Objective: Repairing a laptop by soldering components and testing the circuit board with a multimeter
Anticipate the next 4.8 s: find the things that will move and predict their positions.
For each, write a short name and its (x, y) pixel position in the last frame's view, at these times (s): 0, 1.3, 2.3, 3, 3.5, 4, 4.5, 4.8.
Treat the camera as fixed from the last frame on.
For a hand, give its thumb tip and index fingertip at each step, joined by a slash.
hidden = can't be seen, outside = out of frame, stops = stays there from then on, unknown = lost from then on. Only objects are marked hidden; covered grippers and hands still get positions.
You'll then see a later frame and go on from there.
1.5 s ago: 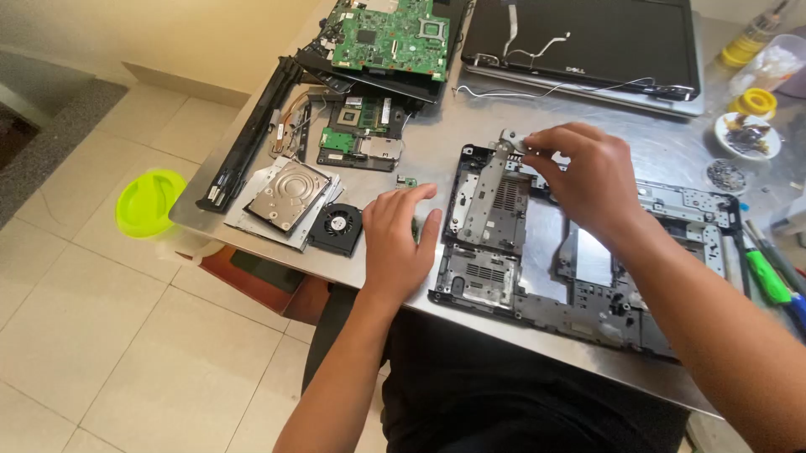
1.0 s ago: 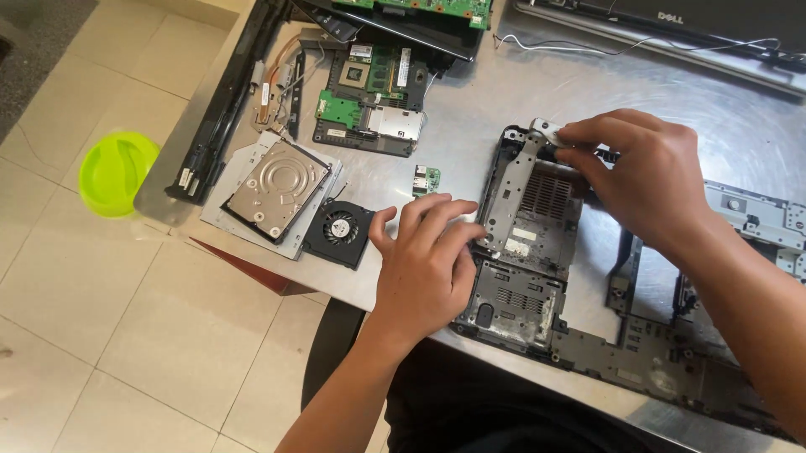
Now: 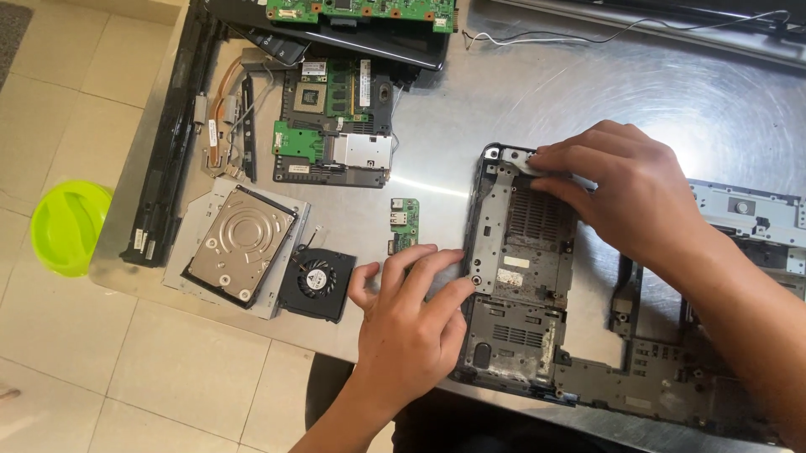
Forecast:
L-shaped metal hinge bracket: (495, 214) hidden (512, 225) (516, 206) (510, 208) (511, 216) (574, 226) (574, 226)
black laptop bottom chassis: (655, 296) (655, 296) (651, 290) (647, 290) (659, 284) (645, 291) (636, 289) (630, 291)
left hand: (438, 302)/(465, 293) (510, 282)/(521, 245) (535, 164)/(540, 156) (514, 154)/(516, 152) (499, 193)/(516, 150) (504, 200)/(518, 154) (516, 181)/(502, 149) (516, 181)/(498, 148)
right hand: (534, 182)/(534, 166) (693, 251)/(697, 214) (760, 233)/(763, 193) (752, 242)/(760, 189) unknown

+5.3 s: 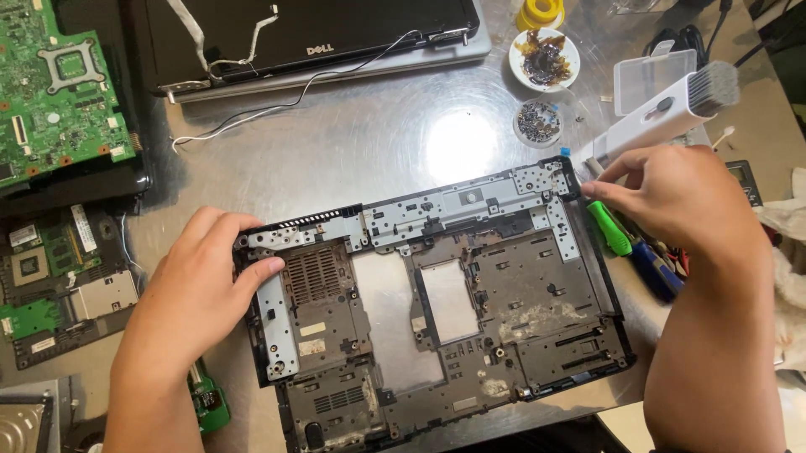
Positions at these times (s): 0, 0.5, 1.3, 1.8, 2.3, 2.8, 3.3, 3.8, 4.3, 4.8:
black laptop bottom chassis: (426, 308) (449, 310) (458, 302) (458, 309) (460, 304) (460, 305) (460, 310) (442, 304) (454, 304) (465, 304)
white cleaning brush with grey bristles: (657, 116) (657, 112) outside outside stops
blue-handled screwdriver: (651, 264) (651, 264) (651, 264) (651, 264) (651, 264) (651, 264) (651, 264) (651, 264) (668, 239) (681, 239)
green-handled screwdriver: (608, 226) (608, 226) (608, 226) (608, 226) (608, 226) (608, 226) (608, 226) (631, 222) (641, 207) (625, 213)
left hand: (278, 261)/(258, 226) (301, 266)/(280, 236) (308, 255)/(293, 220) (303, 263)/(293, 224) (309, 261)/(297, 220) (321, 269)/(301, 227) (312, 269)/(294, 235) (286, 263)/(275, 226) (312, 262)/(301, 222) (329, 260)/(314, 221)
right hand: (587, 190)/(607, 197) (624, 139)/(668, 99) (629, 14)/outside (615, 27)/(647, 9) (645, 169)/(652, 143) (641, 249)/(640, 228) (641, 249)/(634, 228) (625, 242)/(641, 241) (633, 224)/(656, 226) (671, 225)/(684, 223)

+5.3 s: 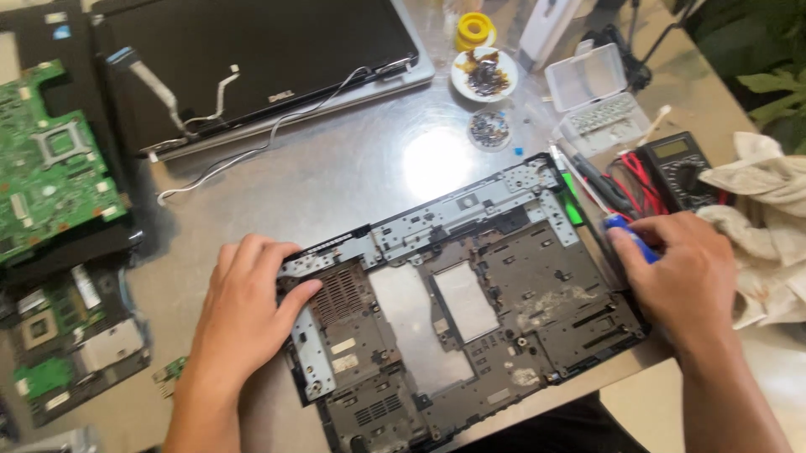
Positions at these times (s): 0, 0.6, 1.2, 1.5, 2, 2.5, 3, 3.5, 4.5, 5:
small green port circuit board: (171, 375) (171, 375) (171, 375) (171, 375) (171, 375) (191, 403) (208, 386) (414, 236) (427, 250) (433, 238)
blue-handled screwdriver: (627, 235) (515, 184) (376, 175) stops
left hand: (315, 283)/(299, 250) (273, 286)/(275, 249) (289, 303)/(266, 264) (289, 299)/(267, 264) (210, 296)/(187, 249) (181, 398)/(161, 369) (177, 370)/(173, 344) (387, 235)/(371, 213) (427, 263)/(429, 243) (424, 260)/(416, 235)
right hand: (615, 232)/(634, 226) (507, 197)/(507, 177) (371, 185)/(371, 174) (374, 188)/(362, 165) (470, 196)/(453, 188) unknown

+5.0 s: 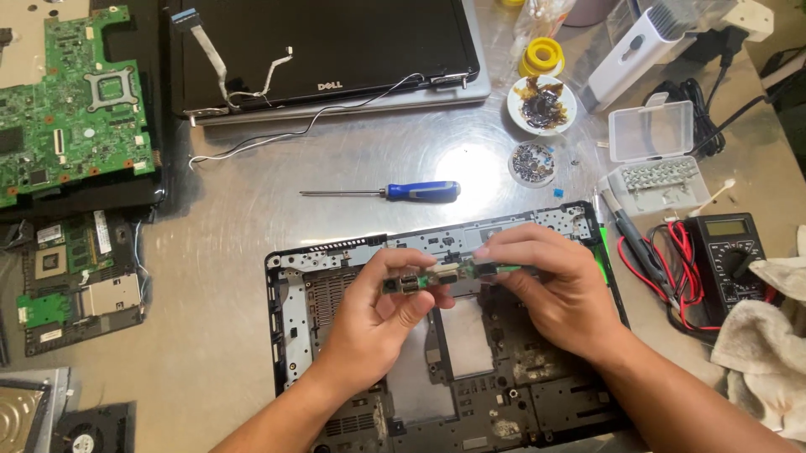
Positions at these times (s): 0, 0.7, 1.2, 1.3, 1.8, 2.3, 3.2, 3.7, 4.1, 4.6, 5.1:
small green port circuit board: (447, 273) (448, 266) (444, 271) (445, 273) (429, 280) (407, 283) (412, 306) (427, 321) (420, 318) (437, 299) (436, 297)
white cleaning brush with grey bristles: (633, 53) (633, 53) (633, 53) (633, 53) (633, 53) (633, 53) (633, 53) (633, 53) (622, 56) (691, 80) (619, 66)
left hand: (432, 297)/(430, 267) (426, 294)/(429, 258) (421, 283)/(413, 293) (421, 283)/(406, 303) (423, 287)/(414, 270) (408, 282)/(404, 267) (426, 306)/(420, 273) (444, 325)/(438, 288) (425, 312)/(433, 288) (430, 302)/(440, 274) (430, 300)/(431, 272)
right hand: (492, 272)/(478, 259) (489, 274)/(484, 230) (494, 270)/(523, 295) (497, 268)/(523, 297) (475, 317)/(489, 324) (552, 246)/(539, 241) (584, 229)/(583, 218) (604, 173)/(619, 141) (613, 65)/outside (720, 87)/(785, 79) (638, 43)/(646, 0)

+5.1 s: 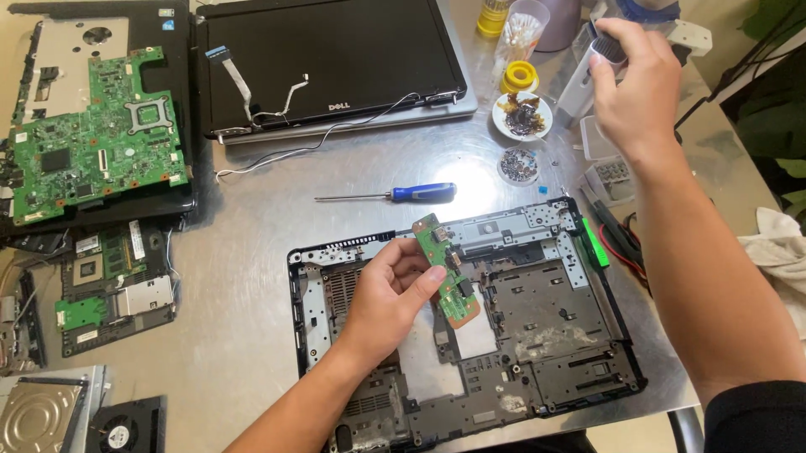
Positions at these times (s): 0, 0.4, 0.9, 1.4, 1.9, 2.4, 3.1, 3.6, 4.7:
small green port circuit board: (446, 271) (445, 266) (441, 271) (431, 275) (442, 263) (451, 259) (461, 263) (439, 259) (439, 229)
white cleaning brush with grey bristles: (586, 78) (596, 74) (603, 72) stops
blue-handled screwdriver: (412, 194) (412, 194) (412, 194) (416, 193) (437, 190) stops
green-handled soldering iron: hidden hidden hidden hidden hidden hidden hidden outside (673, 106)
left hand: (440, 272)/(439, 251) (437, 269)/(434, 245) (440, 271)/(425, 229) (439, 270)/(419, 234) (442, 272)/(405, 241) (449, 278)/(414, 232) (455, 277)/(450, 256) (439, 274)/(434, 241) (434, 262)/(424, 212)
right hand: (597, 57)/(599, 24) (601, 55)/(614, 29) (579, 74)/(624, 10) (444, 200)/(444, 182) (467, 295)/(447, 236) (477, 281)/(464, 247) (503, 254)/(487, 216) outside (728, 119)/(715, 112)

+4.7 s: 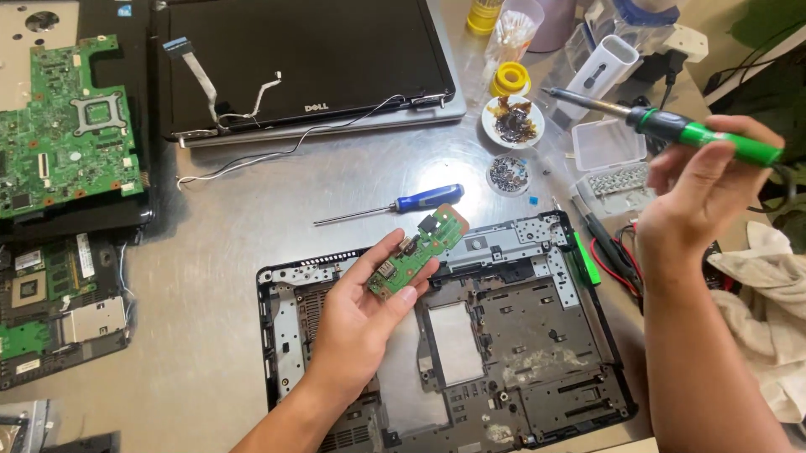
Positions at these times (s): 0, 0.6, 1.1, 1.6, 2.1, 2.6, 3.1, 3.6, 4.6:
small green port circuit board: (418, 253) (419, 251) (419, 252) (420, 255) (420, 255) (421, 254) (421, 255) (423, 257) (402, 237)
green-handled soldering iron: (674, 128) (613, 135) (614, 137) (617, 138) (615, 138) (614, 137) (614, 136) (623, 136) (590, 188)
left hand: (412, 290)/(402, 232) (398, 275)/(393, 242) (399, 275)/(392, 244) (401, 278)/(393, 244) (402, 279)/(395, 245) (403, 279)/(395, 245) (403, 279)/(395, 245) (400, 279)/(389, 248) (390, 275)/(376, 241)
right hand: (730, 143)/(714, 132) (649, 140)/(644, 134) (651, 138)/(646, 134) (652, 138)/(648, 134) (650, 139)/(646, 134) (648, 138)/(642, 134) (649, 135)/(645, 132) (665, 135)/(655, 133) (632, 182)/(612, 203)

